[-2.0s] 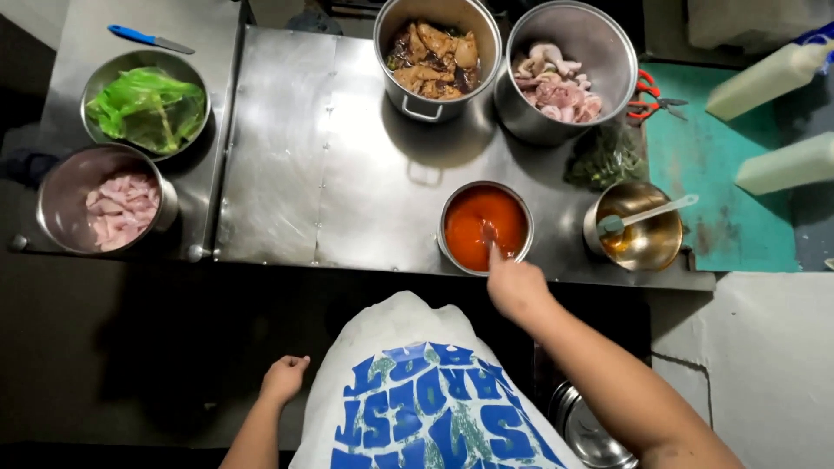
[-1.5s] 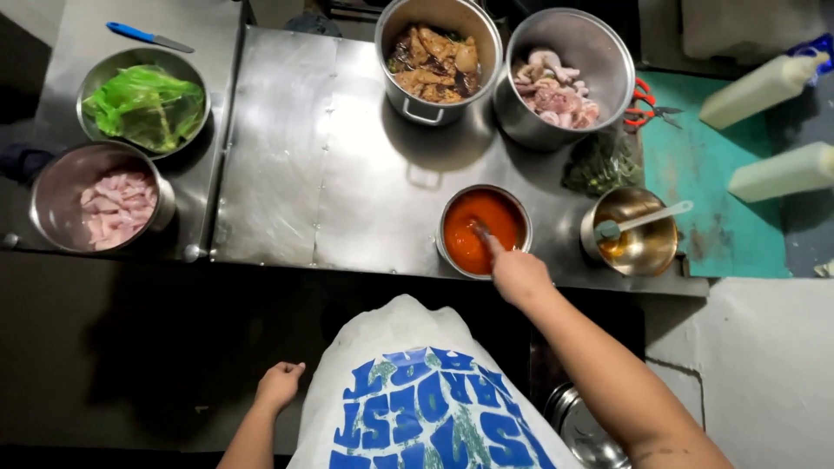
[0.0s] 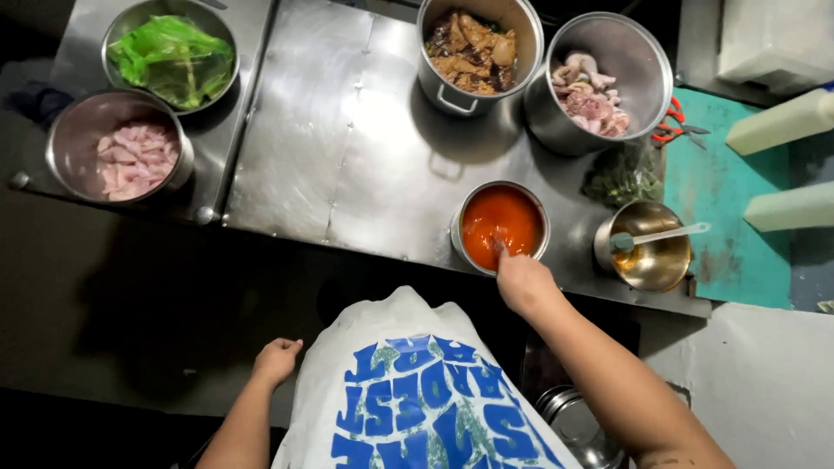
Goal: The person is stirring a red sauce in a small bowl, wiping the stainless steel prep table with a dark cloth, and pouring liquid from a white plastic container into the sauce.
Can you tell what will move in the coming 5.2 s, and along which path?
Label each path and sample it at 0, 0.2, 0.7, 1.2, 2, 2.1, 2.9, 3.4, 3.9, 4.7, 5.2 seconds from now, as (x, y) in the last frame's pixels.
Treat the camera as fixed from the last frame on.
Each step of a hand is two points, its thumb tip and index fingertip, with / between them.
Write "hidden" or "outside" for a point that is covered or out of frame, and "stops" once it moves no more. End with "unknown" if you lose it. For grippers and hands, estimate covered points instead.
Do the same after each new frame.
metal whisk: (502, 250) (505, 236) (492, 245) (494, 250) (494, 244) (506, 231) (505, 233) (504, 230) (496, 241) (502, 245) (518, 248)
left hand: (300, 340)/(297, 348) (298, 344)/(297, 354) (299, 348)/(295, 358) (300, 345)/(298, 355) (300, 347)/(288, 348) (299, 348)/(287, 348) (302, 341)/(288, 339) (304, 341)/(292, 339) (317, 334)/(306, 334) (372, 315)/(363, 321) (495, 163)/(483, 123)
right hand: (515, 272)/(500, 233) (517, 259)/(500, 221) (504, 262)/(484, 227) (509, 273)/(491, 233) (504, 268)/(493, 245) (517, 256)/(514, 232) (511, 264)/(509, 238) (516, 257)/(506, 218) (520, 268)/(502, 233) (529, 270)/(511, 242) (532, 267)/(535, 239)

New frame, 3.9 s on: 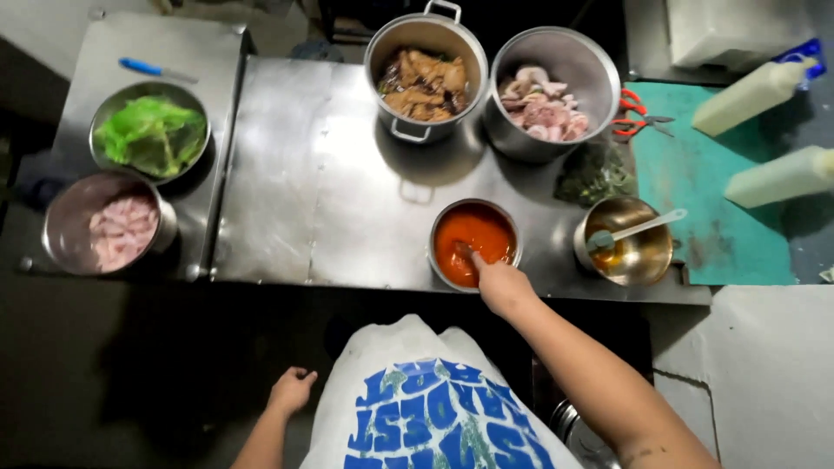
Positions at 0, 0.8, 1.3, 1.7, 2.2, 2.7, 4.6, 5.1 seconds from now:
metal whisk: (473, 258) (480, 261) (495, 262) stops
left hand: (315, 372)/(305, 373) (362, 347)/(356, 353) (404, 193)/(385, 160) (490, 137)/(419, 11) (499, 39)/outside (421, 139)/(404, 93) (223, 78)/outside (317, 238)/(300, 201)
right hand: (495, 282)/(475, 250) (505, 283)/(486, 257) (506, 280)/(507, 252) (559, 239)/(572, 212) (552, 198)/(573, 152) (521, 244)/(532, 214) unknown

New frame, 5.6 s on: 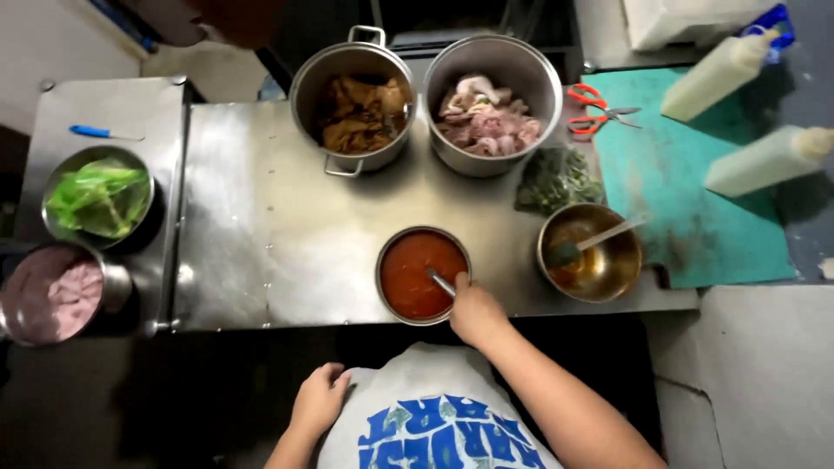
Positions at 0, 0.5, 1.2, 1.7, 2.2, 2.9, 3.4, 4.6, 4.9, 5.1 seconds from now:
metal whisk: (444, 285) (441, 285) (416, 297) (418, 305) (424, 301) (419, 284) (418, 290) (427, 285) (425, 286) (415, 289)
left hand: (349, 374)/(343, 372) (286, 403)/(286, 412) (264, 409)/(266, 419) (279, 417)/(281, 427) stops
right hand: (463, 305)/(458, 289) (453, 308)/(443, 281) (431, 327)/(420, 289) (429, 326)/(422, 295) (434, 326)/(424, 292) (432, 316)/(416, 280) (432, 317)/(420, 286) (432, 315)/(427, 286) (425, 314)/(423, 288) (432, 322)/(413, 281)

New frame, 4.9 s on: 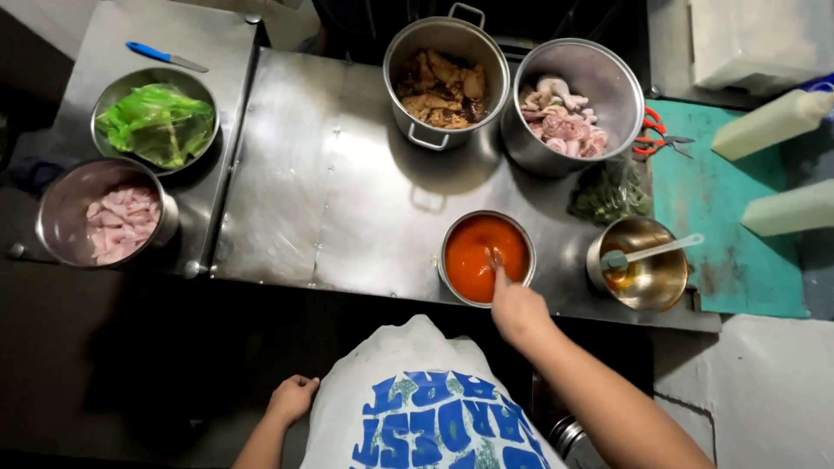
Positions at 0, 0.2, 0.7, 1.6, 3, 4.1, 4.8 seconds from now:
metal whisk: (498, 266) (487, 267) (481, 284) (484, 272) (485, 270) (520, 278) (496, 284)
right hand: (501, 291)/(496, 267) (506, 300)/(486, 258) (500, 304)/(486, 268) (503, 299)/(485, 262) (499, 301)/(480, 261) (555, 296)/(529, 278) (507, 302)/(497, 281)

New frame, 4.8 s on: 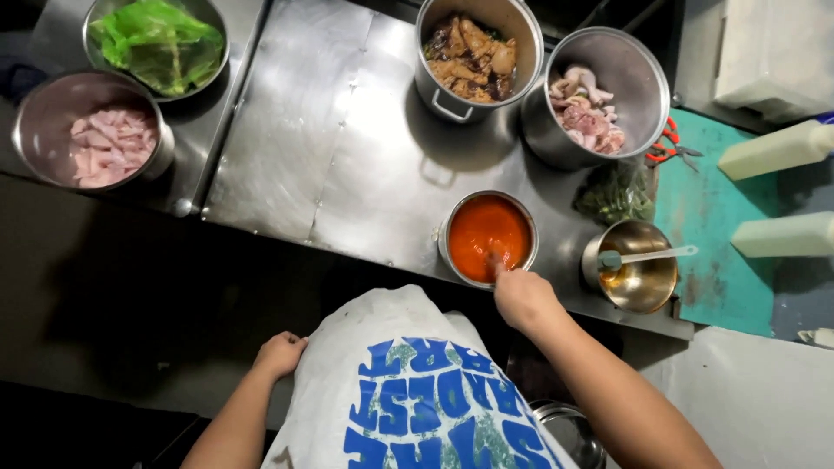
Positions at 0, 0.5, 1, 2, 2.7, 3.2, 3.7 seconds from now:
metal whisk: (498, 267) (502, 256) (501, 253) (485, 256) (493, 254) (507, 236) (500, 248)
left hand: (306, 342)/(297, 347) (303, 344)/(297, 352) (305, 350)/(299, 355) (300, 339)/(294, 346) (302, 331)/(297, 337) (432, 253)/(426, 266) (444, 249)/(446, 260)
right hand: (507, 286)/(498, 265) (508, 276)/(496, 245) (509, 279)/(496, 245) (504, 273)/(490, 253) (503, 281)/(496, 250) (523, 245)/(522, 248) (510, 269)/(505, 249)

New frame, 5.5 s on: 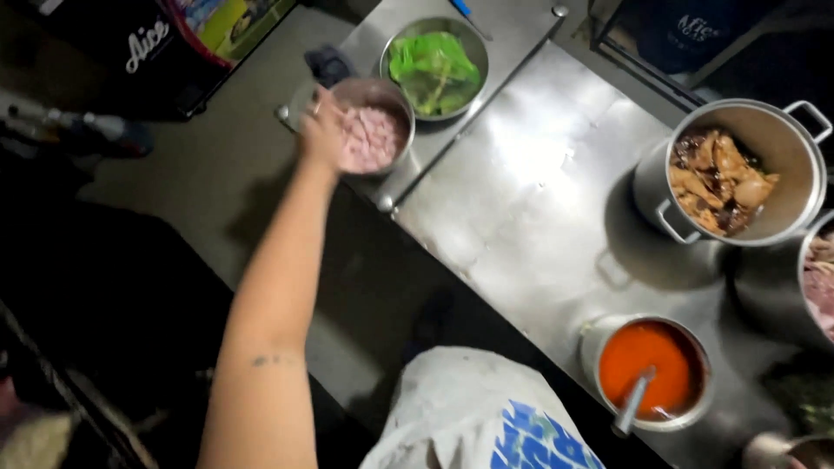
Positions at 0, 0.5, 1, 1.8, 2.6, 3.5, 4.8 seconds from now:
small steel pot of red sauce: (649, 371) (649, 371) (649, 371) (663, 386) (698, 392) (657, 377) (674, 384)
dark cloth: (327, 65) (348, 71) (418, 143) (575, 302) (610, 375) (480, 259) (540, 259)
left hand: (325, 104)/(322, 88) (368, 89)/(336, 68) (298, 89)/(297, 71) (559, 287)/(572, 271) (646, 441)/(622, 384) (479, 260)/(462, 248) (512, 291)/(520, 270)

